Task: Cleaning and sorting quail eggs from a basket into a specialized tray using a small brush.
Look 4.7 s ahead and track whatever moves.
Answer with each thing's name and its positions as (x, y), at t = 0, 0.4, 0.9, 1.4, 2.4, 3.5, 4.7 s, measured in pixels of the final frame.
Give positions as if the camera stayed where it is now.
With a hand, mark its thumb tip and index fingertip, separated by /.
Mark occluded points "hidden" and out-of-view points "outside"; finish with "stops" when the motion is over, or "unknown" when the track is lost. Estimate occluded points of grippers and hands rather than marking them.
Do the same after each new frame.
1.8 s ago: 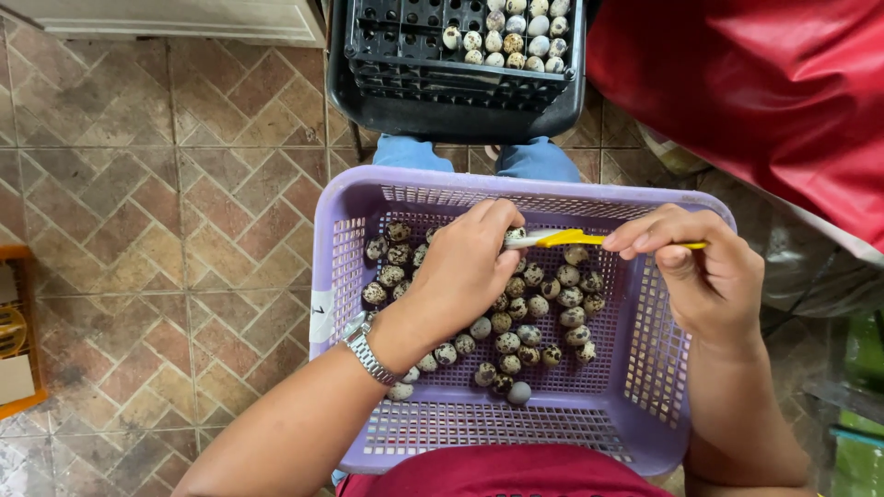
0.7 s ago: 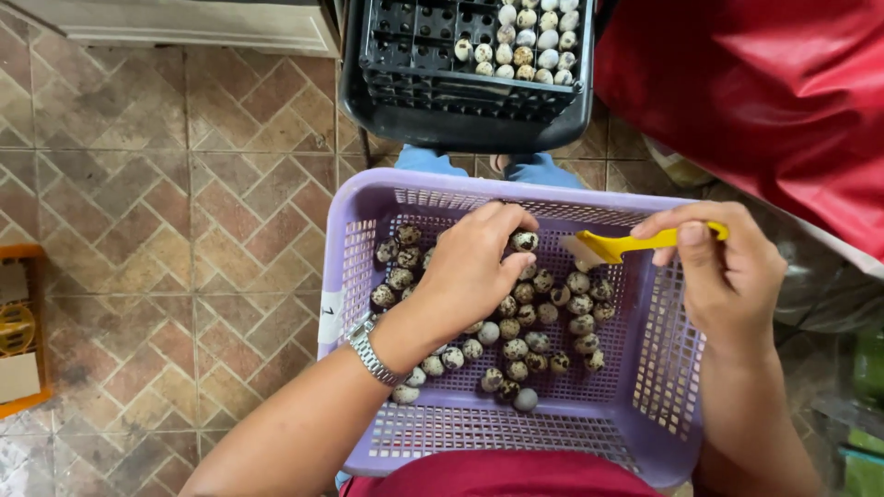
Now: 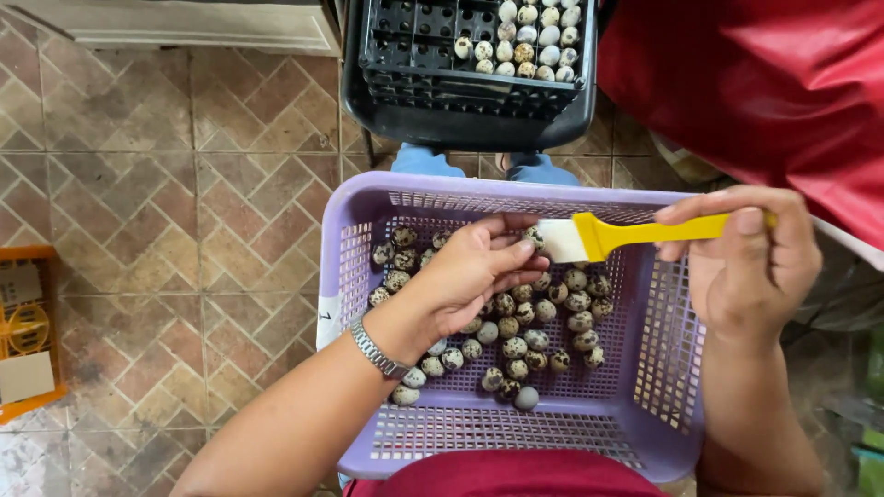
yellow brush with white bristles: (642, 233) (663, 237) (647, 224) (626, 237) (625, 244) (621, 252) (642, 244)
left hand: (532, 247)/(540, 222) (524, 248)/(536, 223) (521, 238)/(527, 221) (529, 249)/(535, 222) (541, 266)/(550, 238) (535, 263)/(532, 234) (537, 258)/(551, 229)
right hand: (747, 213)/(717, 208) (747, 204)/(718, 203) (700, 194)/(680, 183) (716, 222)/(687, 204) (709, 247)/(691, 232) (692, 251)/(682, 242) (722, 231)/(708, 219)

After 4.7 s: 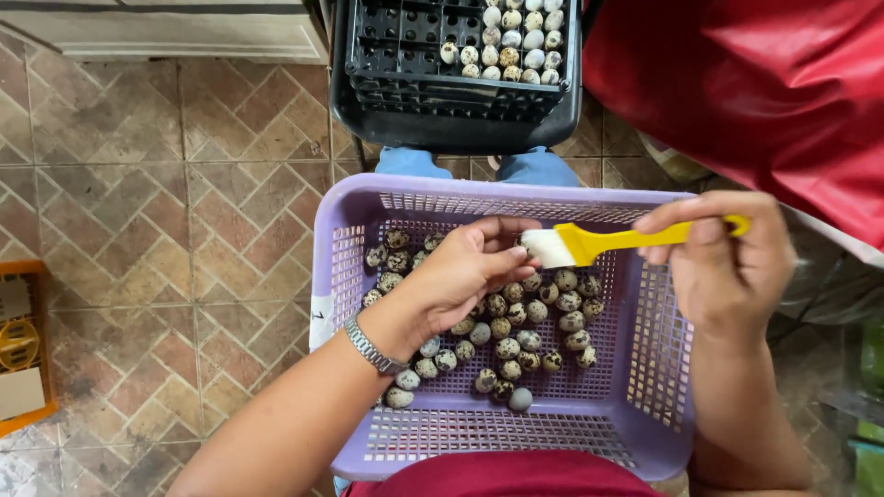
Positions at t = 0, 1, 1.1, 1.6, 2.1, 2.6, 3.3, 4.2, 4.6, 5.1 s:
yellow brush with white bristles: (628, 239) (617, 236) (629, 230) (617, 236) (619, 239) (624, 236) (631, 224) (656, 230) (639, 238) (656, 232)
right hand: (705, 224)/(692, 213) (671, 221)/(664, 217) (689, 212)/(683, 207) (674, 219)/(667, 215) (677, 224)/(670, 216) (684, 220)/(674, 214) (686, 205)/(678, 201) (717, 203)/(706, 195) (738, 217)/(708, 209) (738, 201)/(712, 196)

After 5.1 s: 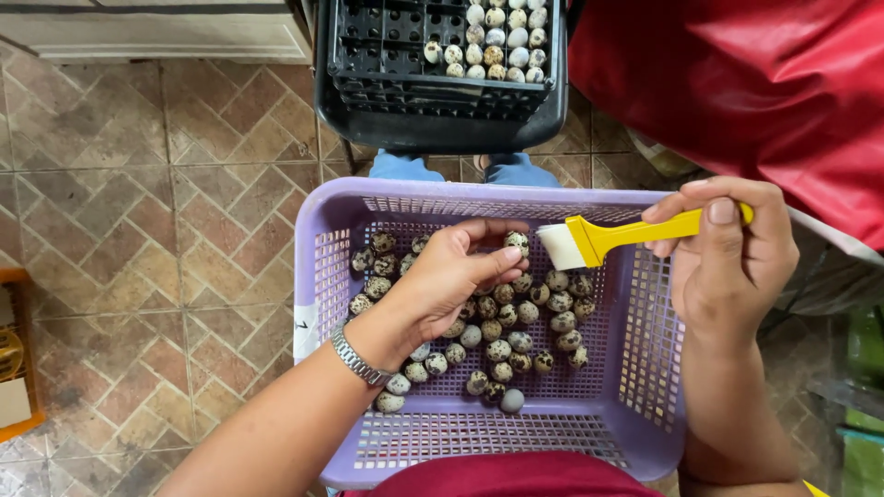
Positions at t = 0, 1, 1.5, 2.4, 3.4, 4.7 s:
yellow brush with white bristles: (641, 232) (622, 238) (638, 225) (616, 236) (629, 229) (701, 229)
speckled quail egg: (517, 244) (514, 238) (504, 236) (515, 242) (513, 237) (387, 22)
left hand: (520, 255)/(527, 227) (514, 246)/(524, 224) (508, 247)/(516, 223) (512, 254)/(526, 226) (513, 253)/(528, 221) (377, 21)/(398, 10)
right hand: (721, 200)/(695, 195) (712, 219)/(685, 199) (732, 187)/(712, 173) (678, 215)/(672, 206) (690, 212)/(681, 204) (785, 213)/(780, 202)

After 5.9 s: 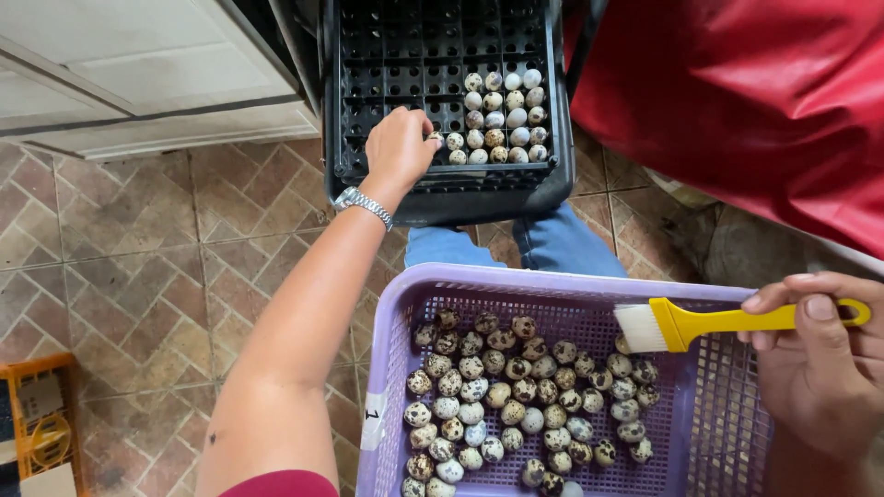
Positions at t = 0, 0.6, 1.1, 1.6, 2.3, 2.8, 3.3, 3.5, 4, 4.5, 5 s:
yellow brush with white bristles: (732, 320) (730, 318) (729, 320) (731, 321) (728, 322) (728, 323) (729, 323) (729, 323) (731, 325) (720, 314) (614, 339)
speckled quail egg: hidden (428, 123) (427, 136) hidden hidden hidden (444, 158) (444, 159) (445, 171) stops
left hand: (438, 142)/(428, 138) (426, 132)/(441, 114) (440, 149)/(445, 142) (432, 153)/(443, 148) (436, 157)/(445, 160) (423, 149)/(431, 156) (441, 159)/(437, 154) (444, 161)/(434, 154) (439, 137)/(443, 137) (442, 110)/(437, 97) (481, 364)/(488, 375)
right hand: (818, 302)/(801, 288) (809, 296)/(793, 285) (810, 296)/(791, 285) (804, 299)/(792, 288) (801, 301)/(788, 288) (804, 303)/(790, 289) (802, 302)/(789, 288) (802, 302)/(789, 288) (805, 304)/(790, 289) (783, 287)/(777, 274) (641, 321)/(614, 307)

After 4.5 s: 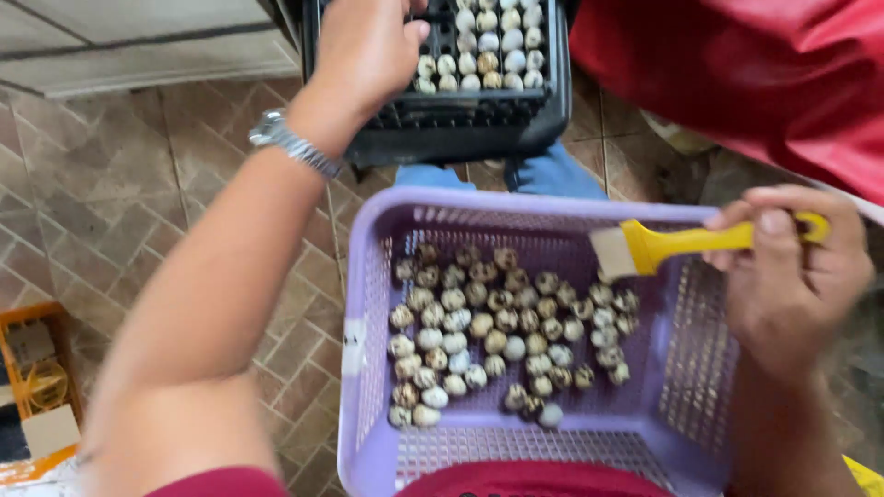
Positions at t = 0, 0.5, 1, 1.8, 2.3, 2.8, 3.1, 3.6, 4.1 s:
yellow brush with white bristles: (702, 240) (593, 262) (580, 271) (581, 288) (552, 301) (576, 266) (570, 273) (628, 259) (589, 280)
speckled quail egg: hidden hidden hidden (478, 275) (481, 280) (481, 278) (482, 279) (486, 277) (495, 286)
left hand: (424, 27)/(418, 11) (461, 295)/(468, 305) (463, 265)/(467, 254) (490, 295)/(488, 254) (492, 301)/(485, 273) (490, 297)/(482, 270) (487, 295)/(483, 269) (492, 299)/(499, 261) (503, 309)/(513, 267)
right hand: (768, 209)/(763, 197) (621, 241)/(594, 230) (592, 246)/(569, 243) (667, 270)/(619, 252) (603, 304)/(583, 286) (622, 252)/(611, 247) (614, 267)/(597, 257) (698, 210)/(670, 204) (655, 236)/(628, 224)

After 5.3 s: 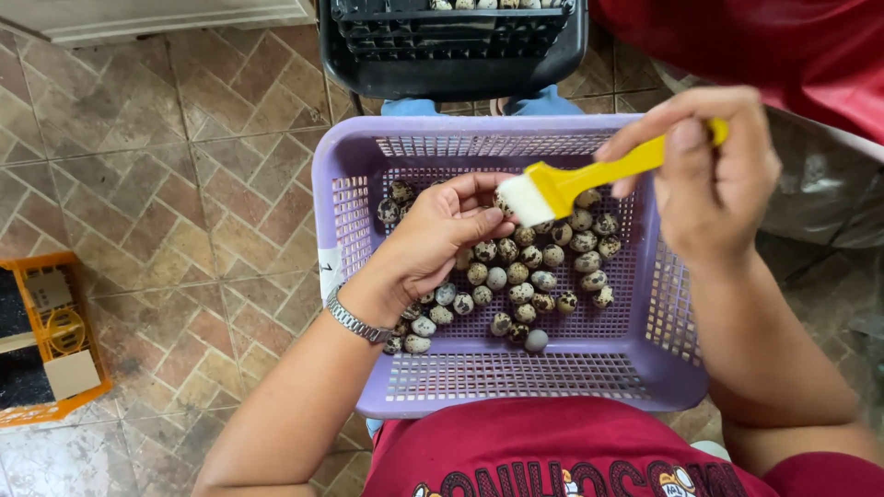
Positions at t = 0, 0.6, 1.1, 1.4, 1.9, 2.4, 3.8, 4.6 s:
yellow brush with white bristles: (605, 173) (601, 173) (599, 169) (621, 156) (595, 175) (605, 160) (615, 146) (599, 166)
right hand: (685, 126)/(661, 119) (674, 129)/(653, 127) (656, 134)/(640, 128) (703, 108)/(682, 103) (662, 132)/(642, 127) (666, 120)/(645, 116) (684, 106)/(664, 103) (669, 118)/(650, 118)

